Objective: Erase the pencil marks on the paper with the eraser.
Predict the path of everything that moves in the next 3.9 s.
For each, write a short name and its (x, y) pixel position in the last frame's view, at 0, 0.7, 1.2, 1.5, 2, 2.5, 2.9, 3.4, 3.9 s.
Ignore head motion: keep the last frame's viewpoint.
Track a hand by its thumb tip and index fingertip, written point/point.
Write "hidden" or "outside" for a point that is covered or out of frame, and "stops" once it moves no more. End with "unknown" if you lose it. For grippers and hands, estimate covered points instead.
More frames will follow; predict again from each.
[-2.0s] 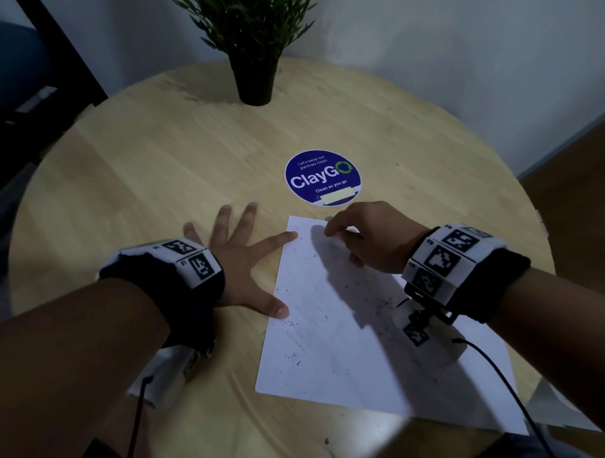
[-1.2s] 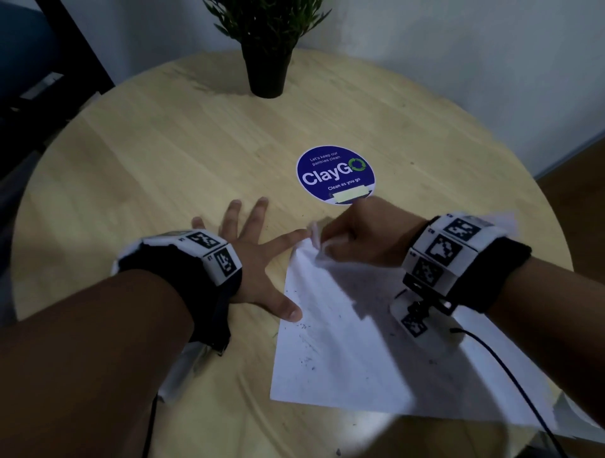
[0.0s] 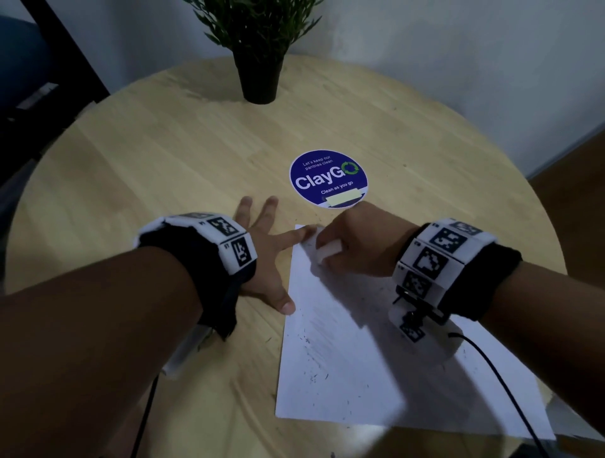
small white eraser: (328, 250) (341, 253) (338, 253) (336, 250) (335, 278) (340, 299) (359, 270) (327, 282) (315, 234)
right hand: (326, 253)/(333, 260) (325, 267)/(330, 264) (322, 267)/(325, 264) (319, 265)/(329, 262) (319, 291)/(327, 287) (323, 314)/(330, 305) (348, 282)/(361, 283) (312, 298)/(318, 293) (312, 233)/(315, 237)

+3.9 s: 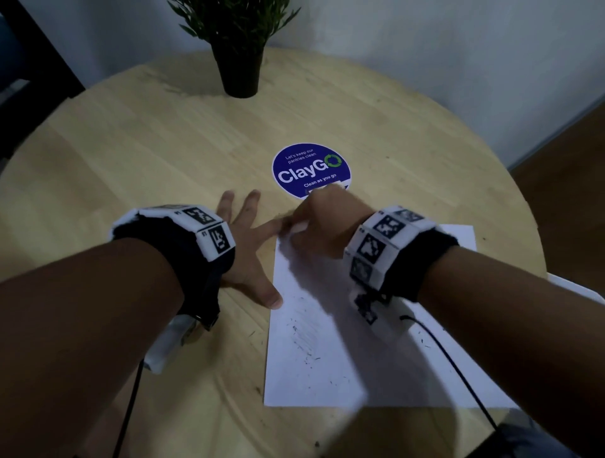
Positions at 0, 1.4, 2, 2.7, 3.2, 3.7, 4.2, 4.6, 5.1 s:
white sheet of paper: (378, 308) (378, 308) (387, 296) (385, 296) stops
small white eraser: (298, 228) (342, 253) (374, 244) (352, 269) (341, 242) (315, 282) (307, 290) (325, 258) (313, 294)
left hand: (274, 309)/(287, 215) (274, 307)/(288, 211) (281, 303)/(285, 208) (280, 355)/(288, 246) stops
right hand: (294, 227)/(298, 231) (334, 260)/(352, 264) (371, 249)/(379, 257) (344, 276)/(352, 284) (329, 252)/(331, 251) (295, 299)/(311, 295) (291, 303)/(305, 300) (312, 266)/(324, 267) (297, 312)/(308, 310)

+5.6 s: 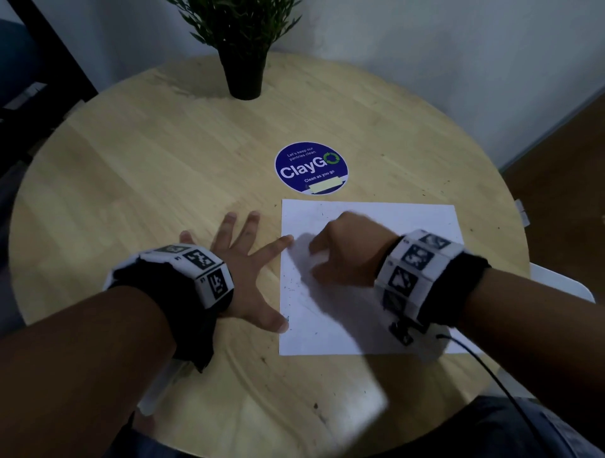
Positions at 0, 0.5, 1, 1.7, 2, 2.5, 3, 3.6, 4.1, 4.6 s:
small white eraser: (320, 258) (327, 252) (323, 269) (325, 254) (317, 263) (315, 268) (320, 274) (319, 295) (338, 255) (320, 309)
left hand: (284, 330)/(288, 236) (293, 314)/(287, 234) stops
right hand: (308, 265)/(309, 261) (319, 258)/(325, 258) (310, 282)/(318, 278) (313, 263)/(317, 261) (304, 269)/(309, 266) (304, 275)/(313, 273) (308, 288)/(326, 284) (305, 311)/(320, 303) (326, 264)/(336, 259) (309, 328)/(318, 316)

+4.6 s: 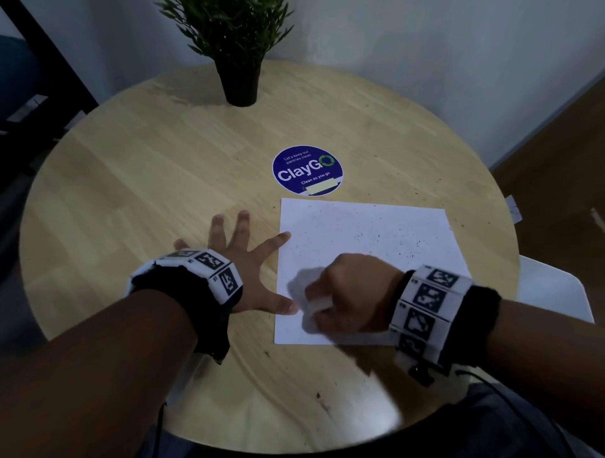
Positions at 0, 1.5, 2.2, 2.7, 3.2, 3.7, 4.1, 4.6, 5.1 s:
small white eraser: (320, 304) (319, 274) (326, 291) (337, 247) (324, 226) (314, 216) (315, 283) (310, 273) (304, 290)
left hand: (297, 309)/(286, 231) (297, 308)/(285, 231) (298, 309)/(285, 232) (297, 309)/(285, 232) (298, 310)/(286, 232) (297, 310)/(284, 232) (299, 310)/(285, 232) (293, 321)/(286, 232) (294, 323)/(287, 233)
right hand: (310, 321)/(318, 311) (308, 281)/(312, 274) (314, 299)/(316, 297) (328, 255)/(328, 246) (318, 234)/(328, 232) (311, 222)/(327, 219) (305, 297)/(308, 298) (297, 281)/(309, 286) (295, 295)/(301, 295)

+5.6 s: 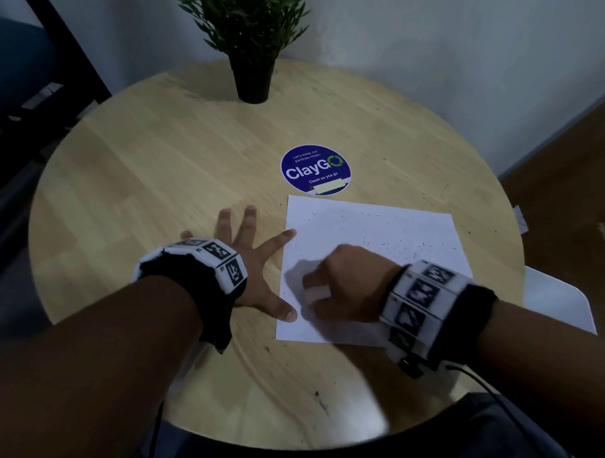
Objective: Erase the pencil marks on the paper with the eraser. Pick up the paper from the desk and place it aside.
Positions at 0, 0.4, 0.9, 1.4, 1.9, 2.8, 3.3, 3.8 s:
small white eraser: (317, 294) (340, 235) (335, 292) (364, 258) (342, 301) (291, 251) (357, 244) (357, 268)
left hand: (294, 319)/(292, 230) (294, 319)/(291, 229) (295, 320)/(292, 228) (298, 316)/(291, 225) (299, 315)/(291, 224) (296, 316)/(285, 229) (291, 314)/(291, 220) (299, 273)/(312, 248)
right hand: (304, 301)/(308, 295) (336, 240)/(345, 243) (322, 302)/(325, 298) (358, 264)/(372, 266) (332, 316)/(347, 314) (289, 256)/(301, 251) (354, 250)/(354, 252) (354, 279)/(352, 263)

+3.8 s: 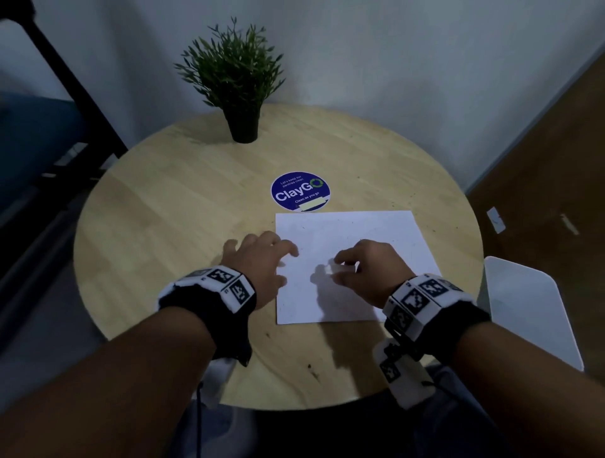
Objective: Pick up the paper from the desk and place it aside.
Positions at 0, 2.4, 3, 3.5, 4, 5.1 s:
white sheet of paper: (352, 263) (347, 264) (316, 198) (337, 145) (330, 144) (234, 162)
small white eraser: (340, 268) (128, 236) hidden hidden hidden hidden
left hand: (289, 272)/(298, 252) (281, 266)/(261, 255) (271, 103)/(301, 92) (295, 44)/outside (261, 77)/(256, 63) (169, 187)/(162, 168)
right hand: (333, 273)/(332, 262) (412, 295)/(423, 282) (390, 173)/(409, 126) (404, 112)/(402, 107) (397, 125)/(398, 119) (296, 171)/(312, 155)

